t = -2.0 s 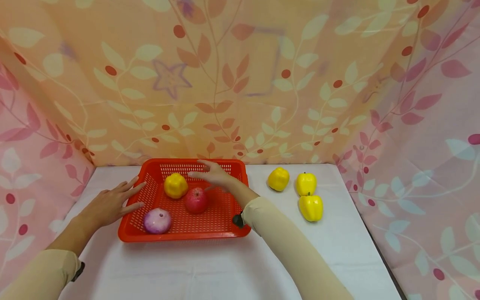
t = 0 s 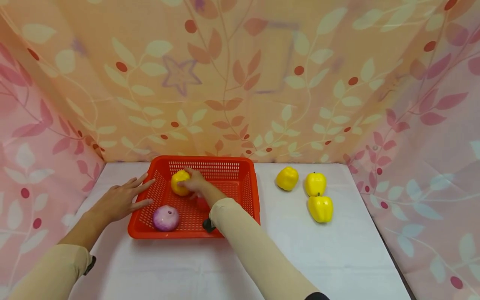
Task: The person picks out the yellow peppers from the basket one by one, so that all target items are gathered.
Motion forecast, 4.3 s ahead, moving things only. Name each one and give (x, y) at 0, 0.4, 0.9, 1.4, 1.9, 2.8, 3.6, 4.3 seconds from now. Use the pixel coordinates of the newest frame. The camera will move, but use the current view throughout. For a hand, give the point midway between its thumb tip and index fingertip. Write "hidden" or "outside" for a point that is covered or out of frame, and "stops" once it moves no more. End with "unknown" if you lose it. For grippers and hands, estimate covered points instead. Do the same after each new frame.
yellow bell pepper: (181, 182) (182, 183) (181, 178) (197, 187) (233, 188) (286, 199) (290, 203) (289, 206)
right hand: (179, 177) (179, 178) (179, 172) (193, 182) (232, 183) (288, 194) (292, 198) (290, 199)

